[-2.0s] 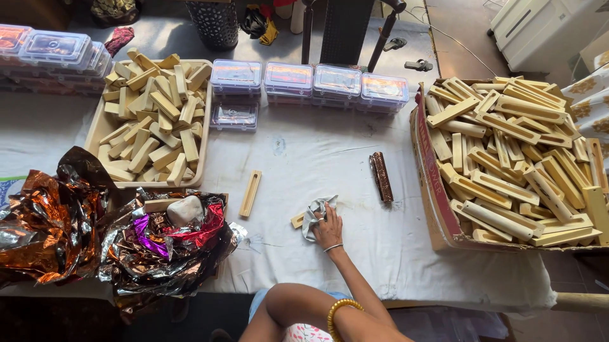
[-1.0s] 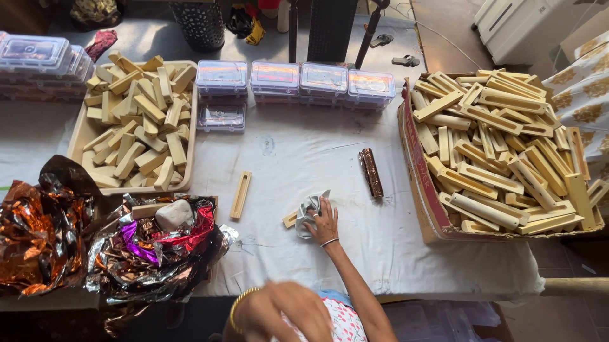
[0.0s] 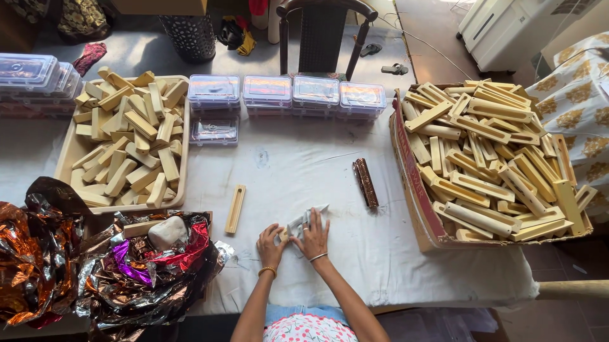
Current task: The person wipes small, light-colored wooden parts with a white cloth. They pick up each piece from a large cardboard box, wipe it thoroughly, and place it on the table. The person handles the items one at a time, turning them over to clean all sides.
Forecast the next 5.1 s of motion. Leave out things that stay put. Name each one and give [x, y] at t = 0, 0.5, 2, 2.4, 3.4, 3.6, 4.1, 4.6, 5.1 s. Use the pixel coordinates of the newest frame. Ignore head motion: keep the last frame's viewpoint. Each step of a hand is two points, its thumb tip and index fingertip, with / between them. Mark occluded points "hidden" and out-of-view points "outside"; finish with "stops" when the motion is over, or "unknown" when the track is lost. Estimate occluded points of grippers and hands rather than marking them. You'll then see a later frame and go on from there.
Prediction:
white wiping cloth: [302, 224] [283, 236] [289, 236] [284, 228] [319, 222] [303, 226] [308, 224] [304, 225] [283, 239]
left hand: [288, 240]/[282, 228] [284, 243]/[281, 229] [286, 241]/[283, 229] [284, 235]/[283, 227] [279, 233]/[283, 226] [277, 230]/[284, 226] [275, 230]/[283, 227] [274, 230]/[283, 228] [266, 230]/[279, 229]
right hand: [294, 234]/[306, 219] [293, 239]/[286, 231] [301, 232]/[293, 223] [291, 232]/[288, 222] [305, 226]/[311, 207] [296, 233]/[292, 217] [310, 226]/[307, 210] [295, 234]/[297, 214] [279, 244]/[279, 222]

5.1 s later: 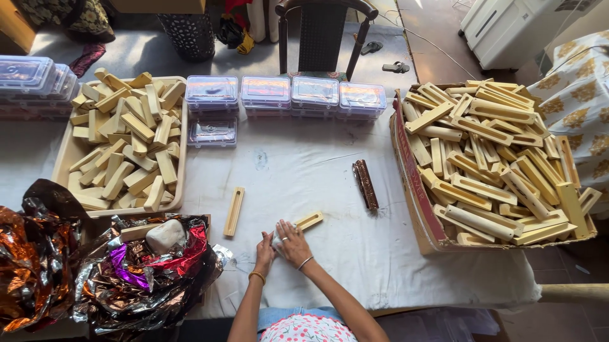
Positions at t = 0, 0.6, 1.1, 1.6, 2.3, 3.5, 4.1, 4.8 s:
white wiping cloth: [281, 239] [279, 239] [293, 229] [309, 218] [302, 221] [308, 219] [311, 209] [297, 222]
slotted light wooden piece: [302, 225] [300, 226] [303, 223] [303, 227] [305, 223] [291, 211] [307, 228] [306, 210]
left hand: [263, 230]/[277, 229] [261, 227]/[277, 233] [262, 228]/[279, 227] [264, 228]/[281, 229] [263, 228]/[280, 229] [291, 223]/[292, 221] [299, 240]/[297, 235] [298, 226]/[301, 237]
right hand: [276, 244]/[277, 222] [268, 252]/[276, 225] [281, 235]/[301, 212] [295, 226]/[316, 203] [287, 230]/[307, 206] [314, 215]/[305, 213] [316, 207]/[306, 209] [303, 213]/[296, 220]

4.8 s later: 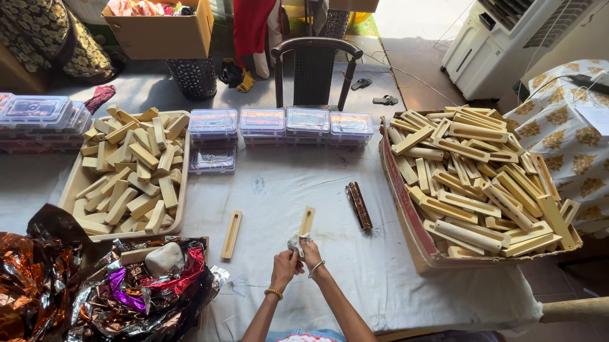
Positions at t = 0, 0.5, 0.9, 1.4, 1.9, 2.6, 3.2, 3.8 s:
white wiping cloth: [297, 245] [312, 240] [312, 242] [310, 245] [306, 247] [318, 252] [304, 254] [297, 254]
slotted light wooden piece: [304, 231] [310, 250] [313, 247] [313, 239] [310, 241] [314, 247] [312, 241] [305, 243]
left hand: [297, 249]/[301, 260] [301, 260]/[302, 274] [302, 257]/[307, 273] [301, 251]/[305, 263] [300, 252]/[305, 266] [300, 261]/[297, 270] [299, 255]/[305, 267] [294, 260]/[288, 258]
right hand: [302, 236]/[296, 244] [317, 233]/[311, 234] [319, 232]/[308, 233] [314, 232]/[305, 231] [310, 235]/[300, 235] [329, 236]/[311, 243] [308, 237]/[301, 238] [292, 242]/[294, 244]

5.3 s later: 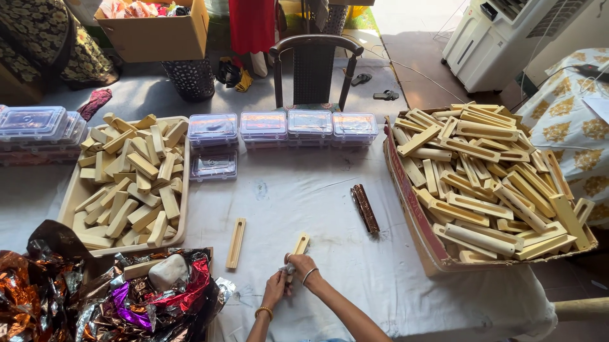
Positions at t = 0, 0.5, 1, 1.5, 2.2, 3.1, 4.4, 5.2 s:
white wiping cloth: [289, 269] [298, 240] [301, 249] [312, 235] [326, 228] [310, 261] [329, 234] [331, 239]
slotted light wooden piece: [296, 256] [294, 259] [293, 267] [300, 258] [302, 250] [317, 248] [305, 259] [299, 244]
left hand: [286, 267]/[292, 275] [286, 268]/[293, 273] [286, 269]/[293, 273] [286, 267]/[286, 264] [281, 251]/[286, 261] [305, 268]/[307, 279] [297, 260]/[293, 271] [283, 250]/[288, 262]
right hand: [290, 268]/[287, 261] [306, 240]/[301, 236] [289, 248]/[294, 230] [314, 233]/[316, 235] [331, 221]/[316, 228] [314, 237]/[310, 248] [337, 236]/[331, 247] [349, 229]/[325, 229]

